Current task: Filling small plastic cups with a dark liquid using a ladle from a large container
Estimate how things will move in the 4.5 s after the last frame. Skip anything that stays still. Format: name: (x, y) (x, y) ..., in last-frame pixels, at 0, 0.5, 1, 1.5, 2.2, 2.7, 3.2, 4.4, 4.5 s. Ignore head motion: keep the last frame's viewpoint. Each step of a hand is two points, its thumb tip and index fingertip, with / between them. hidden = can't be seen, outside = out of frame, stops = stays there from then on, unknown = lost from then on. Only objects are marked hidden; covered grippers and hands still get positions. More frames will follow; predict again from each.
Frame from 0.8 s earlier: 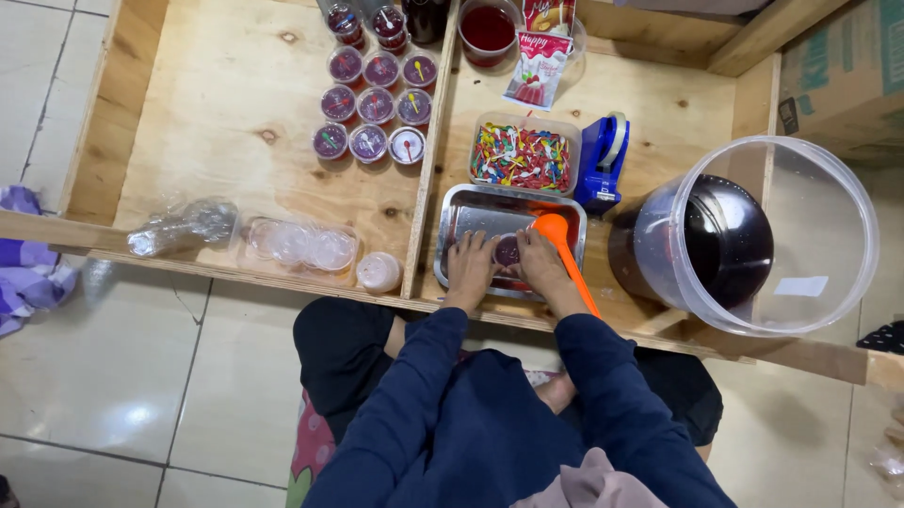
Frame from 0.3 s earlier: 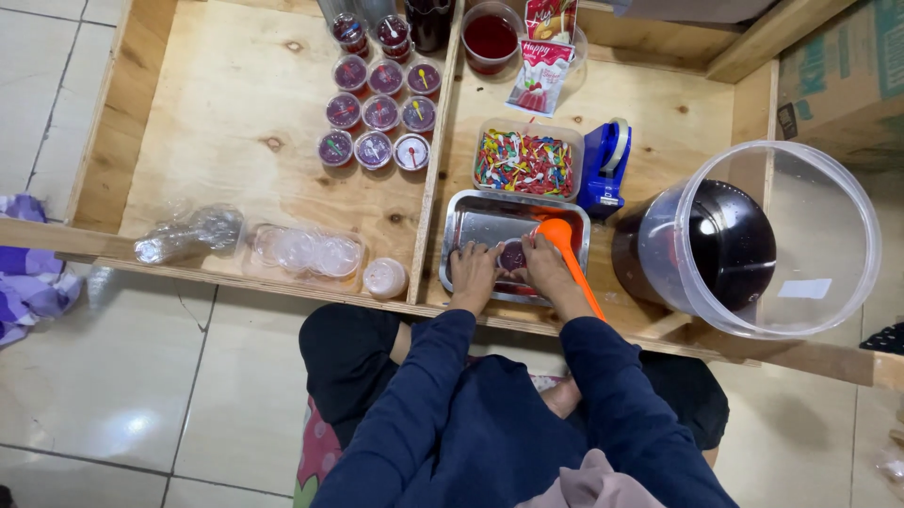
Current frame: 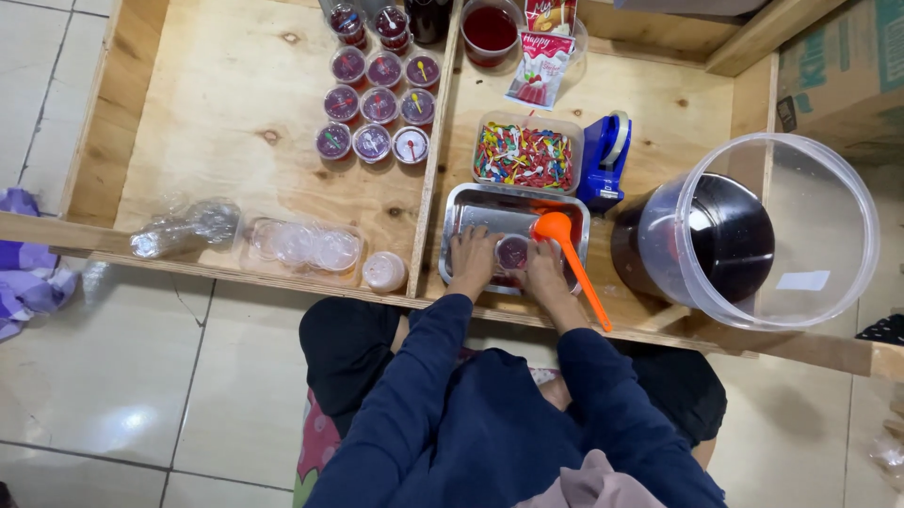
left hand: (497, 257)/(502, 238) (502, 269)/(502, 239) (495, 252)/(507, 239) (507, 273)/(504, 238) (494, 249)/(505, 236) (493, 254)/(500, 241) (494, 247)/(501, 240) (490, 247)/(497, 241) (491, 255)/(499, 239)
right hand: (513, 275)/(529, 241) (514, 276)/(506, 232) (512, 275)/(515, 231) (517, 279)/(513, 233) (511, 272)/(524, 235) (507, 278)/(504, 235) stops

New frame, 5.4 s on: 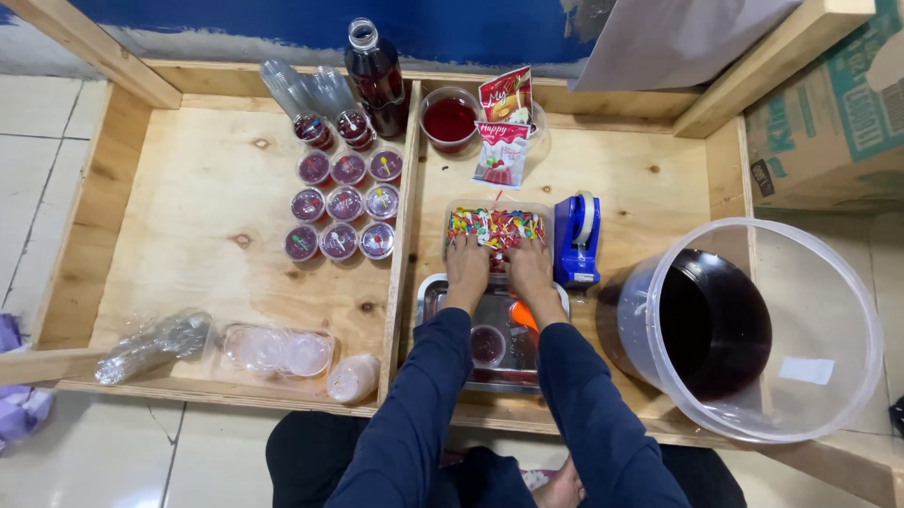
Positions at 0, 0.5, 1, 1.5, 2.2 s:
tiny red plastic spoon: hidden hidden (500, 277) (486, 341) (485, 353)
left hand: (486, 254)/(488, 254) (493, 255)/(494, 253) (496, 286)/(491, 285) (486, 375)/(486, 359) (487, 377)/(489, 360)
right hand: (503, 265)/(506, 257) (503, 260)/(502, 257) (505, 279)/(505, 271) (494, 339)/(493, 338) (529, 310)/(524, 304)

